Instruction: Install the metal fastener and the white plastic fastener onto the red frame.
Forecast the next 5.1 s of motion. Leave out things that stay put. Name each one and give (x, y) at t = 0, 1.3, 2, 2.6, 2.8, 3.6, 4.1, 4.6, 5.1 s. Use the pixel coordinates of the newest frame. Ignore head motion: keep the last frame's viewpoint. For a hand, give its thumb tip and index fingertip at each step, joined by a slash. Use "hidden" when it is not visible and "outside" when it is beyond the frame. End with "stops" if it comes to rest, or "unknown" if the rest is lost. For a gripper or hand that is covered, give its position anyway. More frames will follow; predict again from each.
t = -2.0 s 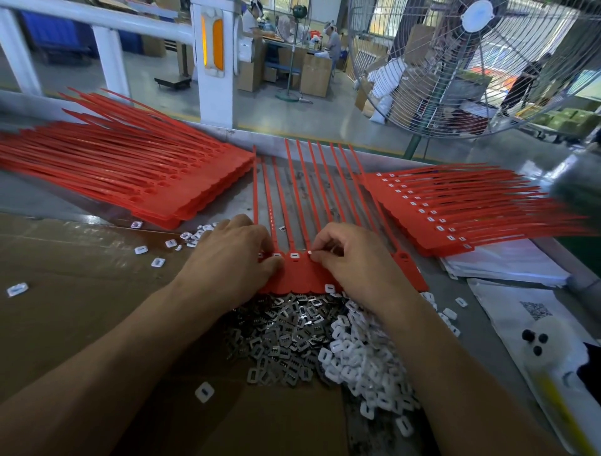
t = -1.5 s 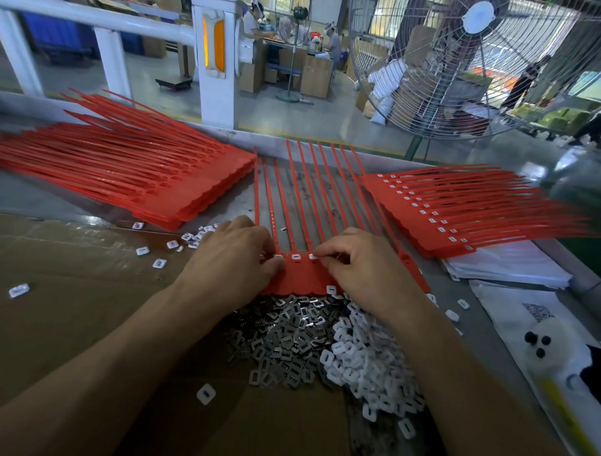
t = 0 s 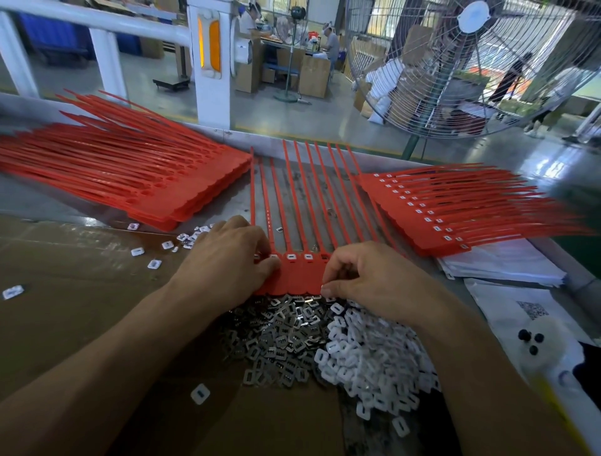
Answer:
white plastic fastener: (328, 296) (346, 243) (325, 255) stops
white plastic fastener: hidden hidden hidden hidden hidden (338, 296) (343, 294) (317, 300) (291, 306)
right hand: (318, 290)/(327, 287) (346, 241)/(345, 238) (326, 252)/(320, 248) (334, 252)/(321, 243) (340, 257)/(322, 252) (331, 290)/(342, 289) (337, 287)/(336, 281) (335, 267)/(328, 260) (327, 263)/(332, 263)

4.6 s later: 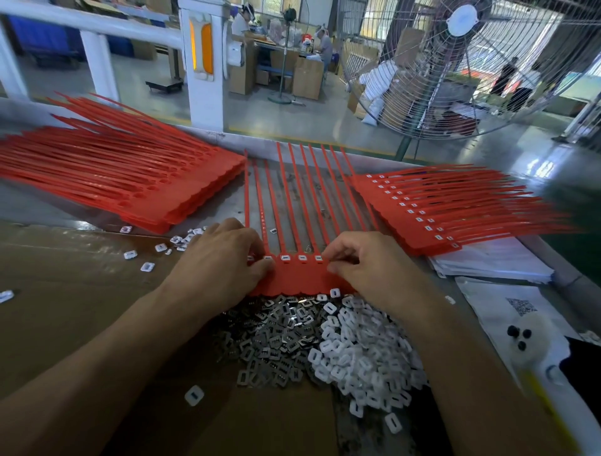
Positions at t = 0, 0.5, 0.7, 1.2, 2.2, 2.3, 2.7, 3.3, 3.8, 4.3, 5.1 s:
white plastic fastener: (311, 300) (285, 306) (285, 306) (283, 305) (345, 247) (342, 250) (334, 255) (335, 256) (334, 256) hidden hidden
right hand: (329, 267)/(321, 260) (321, 263)/(325, 263) (304, 274)/(309, 273) (281, 301)/(282, 298) (344, 243)/(342, 238) (342, 246)/(338, 242) (335, 248)/(329, 246) (342, 247)/(335, 235) (348, 259)/(329, 255) (341, 261)/(338, 271) (320, 295)/(326, 291)

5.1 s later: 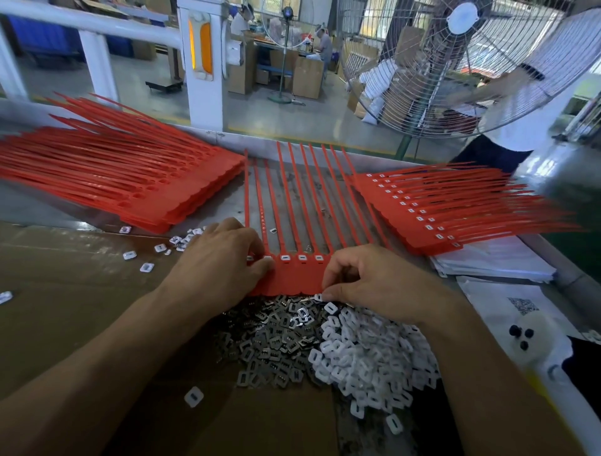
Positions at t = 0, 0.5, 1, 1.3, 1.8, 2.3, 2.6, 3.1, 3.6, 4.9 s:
white plastic fastener: (319, 297) (342, 274) (362, 253) (373, 243) (353, 249) (351, 256) (347, 256) (351, 257) hidden hidden
right hand: (320, 296)/(326, 292) (330, 254)/(325, 254) (358, 231)/(349, 231) (374, 239)/(367, 231) (357, 246)/(351, 244) (353, 248)/(349, 247) (349, 249)/(344, 247) (369, 250)/(350, 249) (364, 257)/(346, 261) (327, 313)/(319, 303)

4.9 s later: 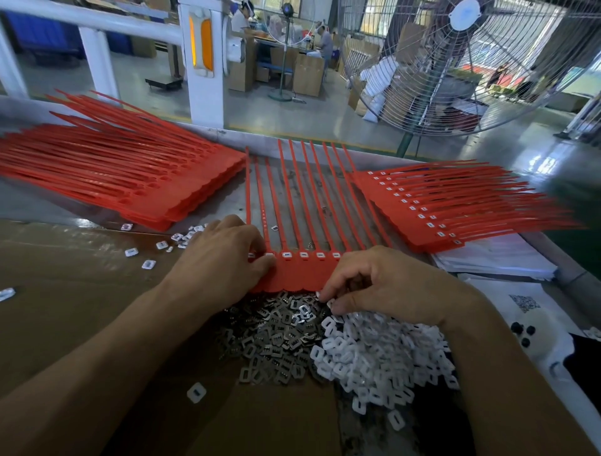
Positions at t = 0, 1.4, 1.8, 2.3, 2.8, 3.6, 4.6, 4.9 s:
white plastic fastener: (332, 303) hidden (378, 234) (366, 251) (367, 253) (366, 254) hidden hidden
right hand: (329, 310)/(321, 300) (382, 230)/(374, 225) (379, 230)/(375, 228) (368, 244)/(366, 241) (371, 244)/(365, 242) (368, 245)/(362, 244) (361, 246)/(367, 252) (358, 246)/(367, 253)

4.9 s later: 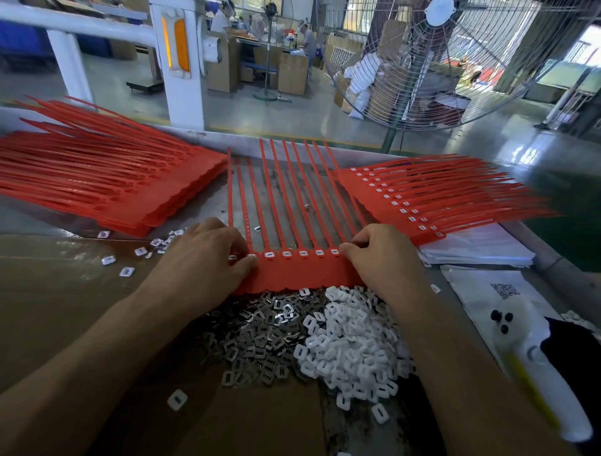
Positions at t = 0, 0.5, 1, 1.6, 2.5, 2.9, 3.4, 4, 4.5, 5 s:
right hand: (341, 242)/(350, 249) (358, 245)/(346, 247) (356, 249)/(346, 252) (364, 244)/(349, 247) (355, 253)/(340, 252) (358, 251)/(349, 261) (360, 250)/(347, 257) (364, 244)/(351, 238) (359, 252)/(342, 250) (345, 256)/(335, 255)

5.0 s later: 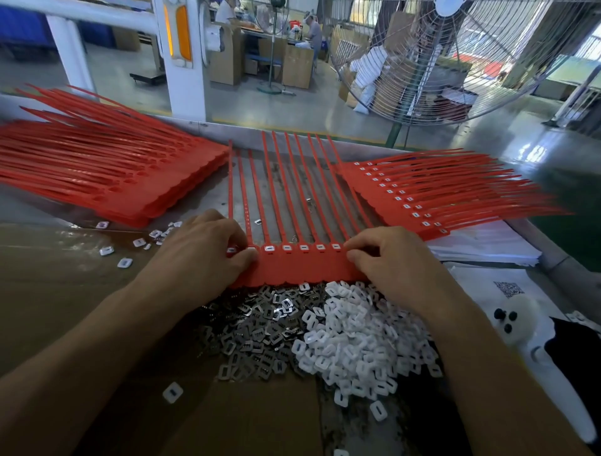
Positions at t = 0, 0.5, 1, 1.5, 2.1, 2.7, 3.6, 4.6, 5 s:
white plastic fastener: hidden (332, 288) (334, 290) (340, 265) (346, 240) (360, 229) (291, 260) (367, 229) (369, 235)
left hand: (262, 248)/(252, 242) (260, 247)/(252, 242) (261, 249)/(251, 243) (261, 248)/(251, 242) (260, 249)/(250, 243) (259, 248)/(250, 241) (261, 250)/(251, 243) (252, 251)/(241, 246) (251, 252)/(236, 250)
right hand: (346, 251)/(337, 250) (334, 293)/(334, 285) (337, 291)/(339, 284) (340, 265)/(332, 257) (348, 246)/(338, 234) (363, 225)/(359, 222) (299, 260)/(291, 247) (371, 220)/(369, 228) (375, 231)/(373, 237)

